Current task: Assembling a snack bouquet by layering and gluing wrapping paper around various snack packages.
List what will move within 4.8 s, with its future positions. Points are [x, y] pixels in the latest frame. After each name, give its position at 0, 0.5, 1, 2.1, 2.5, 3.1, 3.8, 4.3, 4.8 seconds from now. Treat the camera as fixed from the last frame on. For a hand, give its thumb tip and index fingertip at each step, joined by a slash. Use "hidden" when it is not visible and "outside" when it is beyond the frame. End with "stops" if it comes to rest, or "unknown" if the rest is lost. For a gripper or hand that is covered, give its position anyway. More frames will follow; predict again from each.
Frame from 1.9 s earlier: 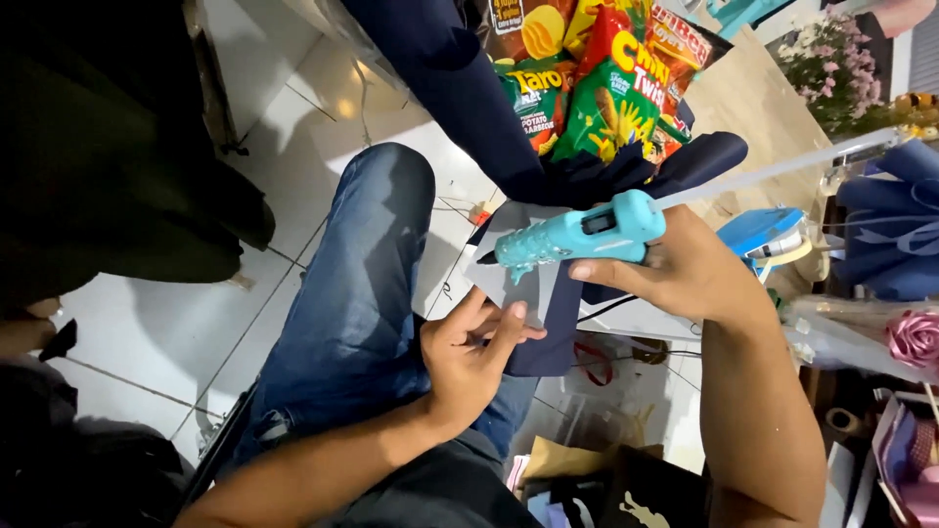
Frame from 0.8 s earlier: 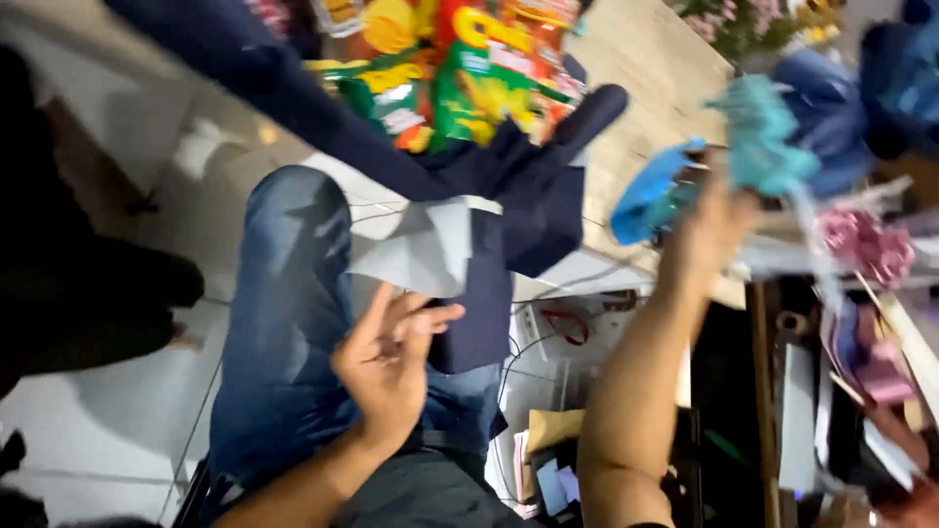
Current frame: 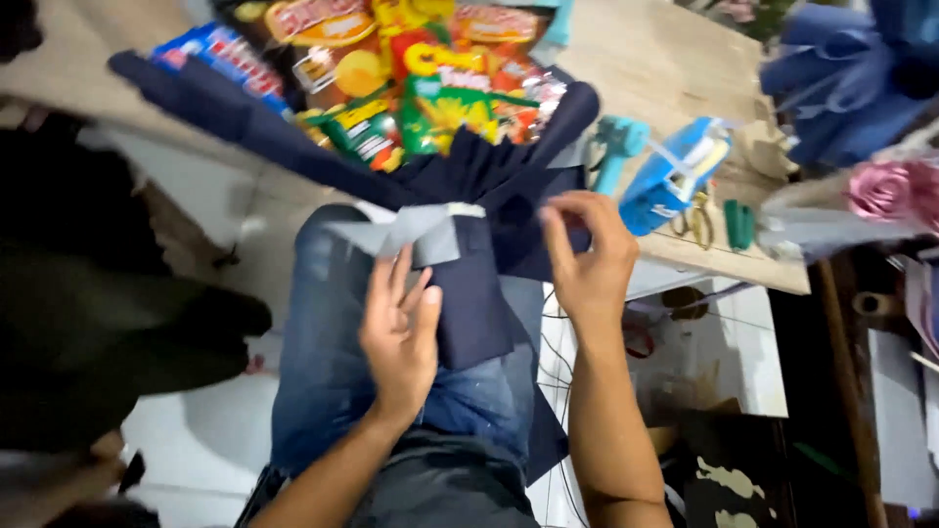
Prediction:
snack bouquet in navy wrapping: [433, 132] [425, 132] [412, 136] [359, 135] [358, 129] [357, 109] [348, 115] [409, 133] [438, 142]
light grey wrapping paper piece: [403, 238] [394, 231] [393, 217] [370, 212] [365, 199] [384, 186] [370, 200] [385, 193] [388, 190]
left hand: [436, 291]/[388, 250] [415, 293]/[382, 254] [340, 222]/[317, 201] [265, 158]/[182, 104] [243, 109]/[234, 116] [385, 253]/[372, 216] [352, 242]/[267, 187] [260, 141]/[262, 132] [418, 236]/[400, 232]
right hand: [537, 211]/[547, 205] [402, 216]/[404, 208] [399, 195]/[406, 197] [313, 184]/[333, 183] [310, 159]/[331, 158] [324, 143]/[334, 143] [348, 105]/[344, 77] [534, 153]/[516, 152] [483, 247]/[490, 228]

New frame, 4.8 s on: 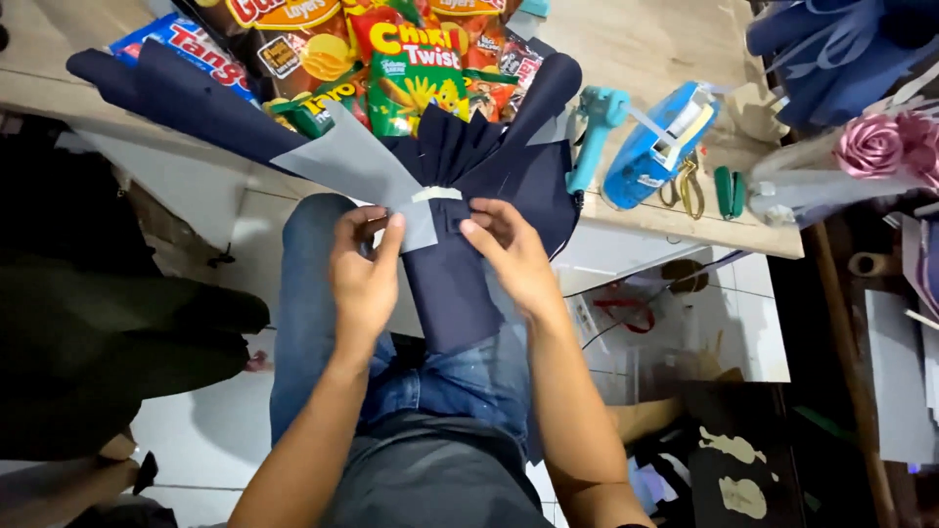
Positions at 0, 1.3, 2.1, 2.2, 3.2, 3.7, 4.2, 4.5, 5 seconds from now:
snack bouquet in navy wrapping: [411, 117] outside outside outside outside outside outside stops
light grey wrapping paper piece: [359, 169] [288, 51] [273, 34] stops
light grey wrapping paper piece: hidden [447, 138] [447, 138] [447, 138] [507, 134] [519, 165] [528, 180] [531, 185] [518, 143]
left hand: [397, 216]/[380, 213] [367, 47]/[359, 26] [370, 87]/[328, 56] [393, 123]/[350, 87] [408, 91]/[343, 73] [410, 81]/[338, 61] [423, 94]/[349, 73] [488, 200]/[485, 175] [491, 166]/[487, 129]
right hand: [464, 224]/[472, 205] [399, 64]/[419, 36] [435, 99]/[450, 77] [471, 121]/[494, 101] [515, 157]/[520, 161] [522, 188]/[528, 192] [522, 214]/[530, 196] [530, 208]/[552, 169] [516, 192]/[501, 167]

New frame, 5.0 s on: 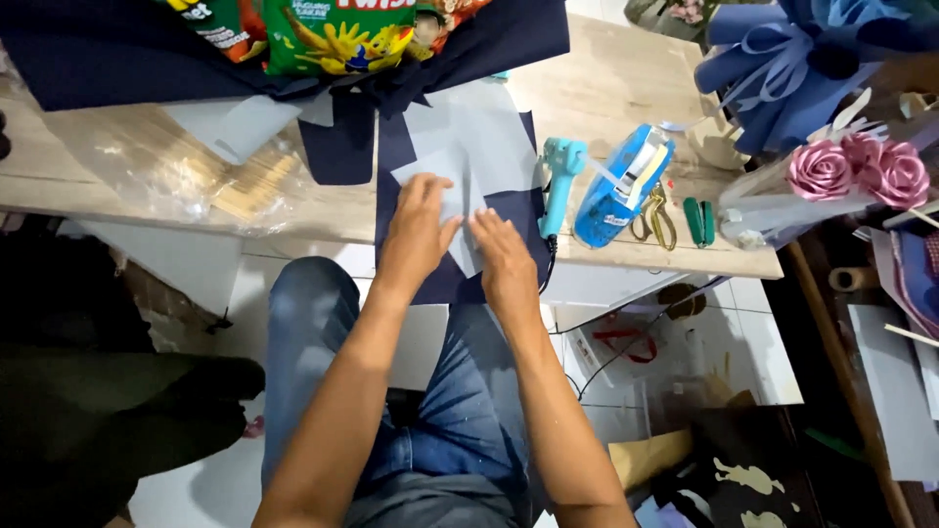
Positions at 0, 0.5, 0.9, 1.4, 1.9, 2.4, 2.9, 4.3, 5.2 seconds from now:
turquoise hot glue gun: [560, 173] [560, 173] [560, 173] [560, 173] [560, 173] [561, 164] [565, 203] [560, 166] [560, 166]
light grey wrapping paper piece: [455, 213] [454, 210] [454, 210] [457, 215] [463, 226] [471, 216] [463, 220] [477, 215] [458, 211]
left hand: [460, 219]/[452, 186] [445, 215]/[458, 198] [463, 211]/[457, 181] [450, 209]/[453, 175] [473, 218]/[450, 173] [500, 263]/[451, 173] [495, 263]/[450, 171] [497, 262]/[454, 172] [449, 208]/[448, 171]
right hand: [486, 242]/[469, 221] [473, 253]/[453, 237] [472, 256]/[455, 242] [460, 252]/[461, 246] [494, 244]/[506, 235] [538, 197]/[567, 185] [539, 216]/[550, 241] [491, 245]/[504, 238] [460, 265]/[461, 261]

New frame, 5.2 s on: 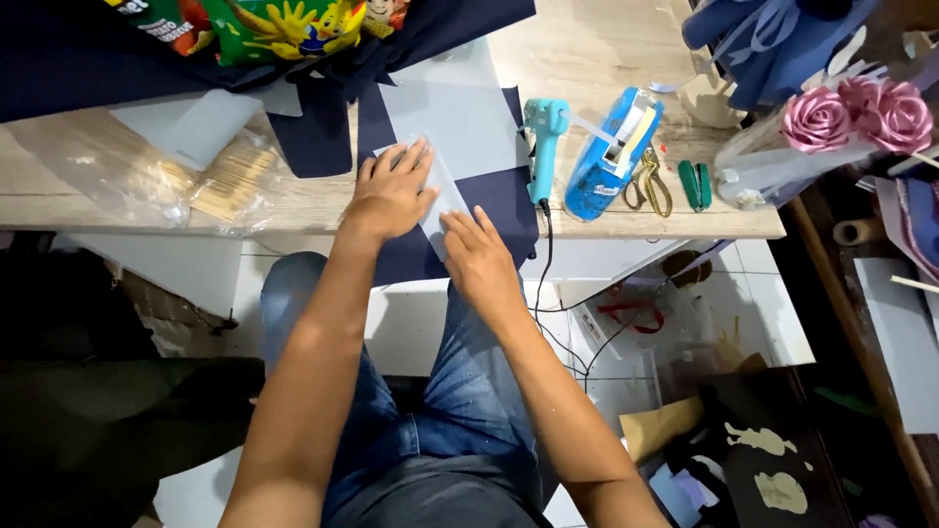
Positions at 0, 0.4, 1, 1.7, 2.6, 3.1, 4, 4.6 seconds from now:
snack bouquet in navy wrapping: [286, 41] [286, 41] [275, 15] [265, 102] [275, 165] [255, 177] [255, 182] [243, 194]
light grey wrapping paper piece: [198, 126] [198, 126] [206, 125] [211, 223] [246, 242] [209, 250] stops
light grey wrapping paper piece: [437, 194] [435, 200] [444, 201] [444, 201] [458, 193] [501, 179] [380, 223] [325, 239]
left hand: [434, 192]/[431, 154] [438, 191]/[429, 153] [277, 111]/[239, 103] [323, 193]/[297, 182] [316, 250]/[294, 268] [301, 276]/[289, 307] [325, 253]/[318, 249] [314, 264]/[313, 261]
right hand: [448, 249]/[448, 245] [452, 218]/[472, 199] [355, 113]/[380, 89] [332, 193]/[356, 145] [469, 213]/[494, 206] [465, 269]/[463, 271] [373, 250]/[379, 254] [366, 263]/[365, 255]

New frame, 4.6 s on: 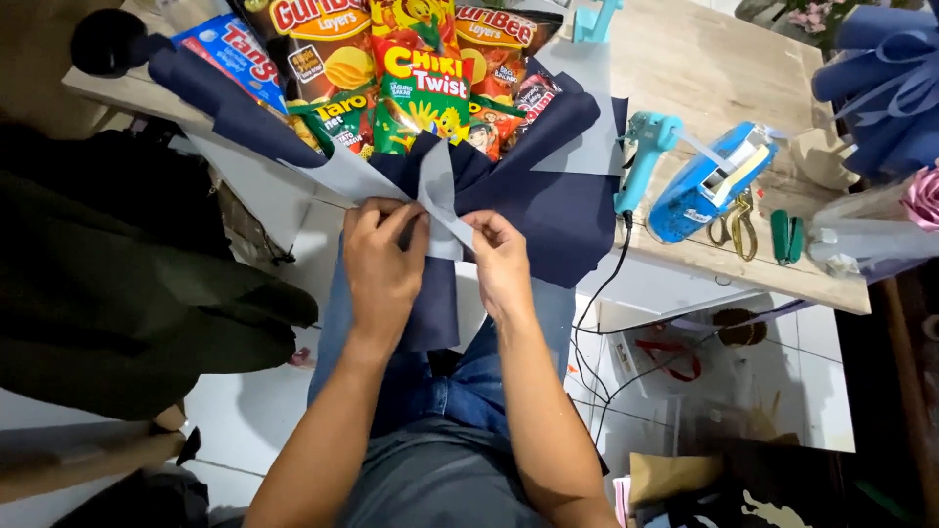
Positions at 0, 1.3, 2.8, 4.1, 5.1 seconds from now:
snack bouquet in navy wrapping: [411, 125] [393, 142] [378, 144] [387, 135] [392, 135]
light grey wrapping paper piece: [439, 191] [387, 215] [414, 220] [418, 201] [429, 205]
left hand: [424, 211]/[422, 208] [396, 241]/[371, 217] [398, 229]/[363, 221] [400, 225]/[374, 212] [401, 221]/[373, 203]
right hand: [454, 227]/[455, 220] [405, 246]/[412, 234] [460, 228]/[465, 225] [433, 154]/[427, 152] [537, 171]/[552, 140]

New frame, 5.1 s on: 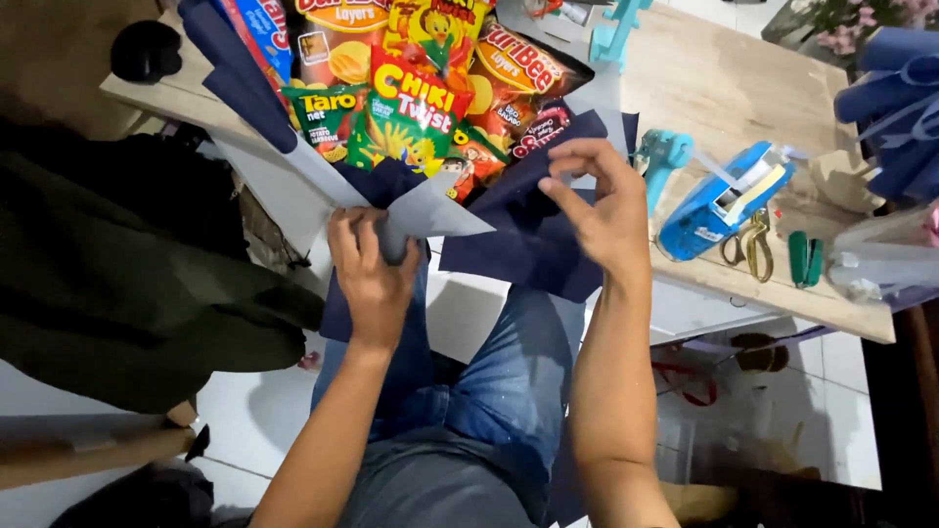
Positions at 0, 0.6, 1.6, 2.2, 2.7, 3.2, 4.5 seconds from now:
snack bouquet in navy wrapping: [399, 144] [399, 144] [398, 133] [414, 127] [414, 125] [408, 127] [404, 131]
light grey wrapping paper piece: [323, 176] [323, 176] [319, 157] [333, 150] [337, 153] [329, 157] [328, 156]
light grey wrapping paper piece: [430, 213] [425, 213] [423, 209] [442, 200] [446, 198] [440, 200] [455, 194]
left hand: [405, 228]/[377, 209] [402, 235]/[378, 212] [393, 235]/[369, 204] [415, 238]/[393, 206] [419, 238]/[390, 203] [427, 223]/[385, 202] [383, 222]/[377, 215]
right hand: [539, 183]/[554, 152] [552, 206]/[568, 193] [578, 230]/[590, 234] [735, 206]/[737, 223] [713, 226]/[726, 228] [667, 252]/[666, 245] [404, 215]/[408, 211]

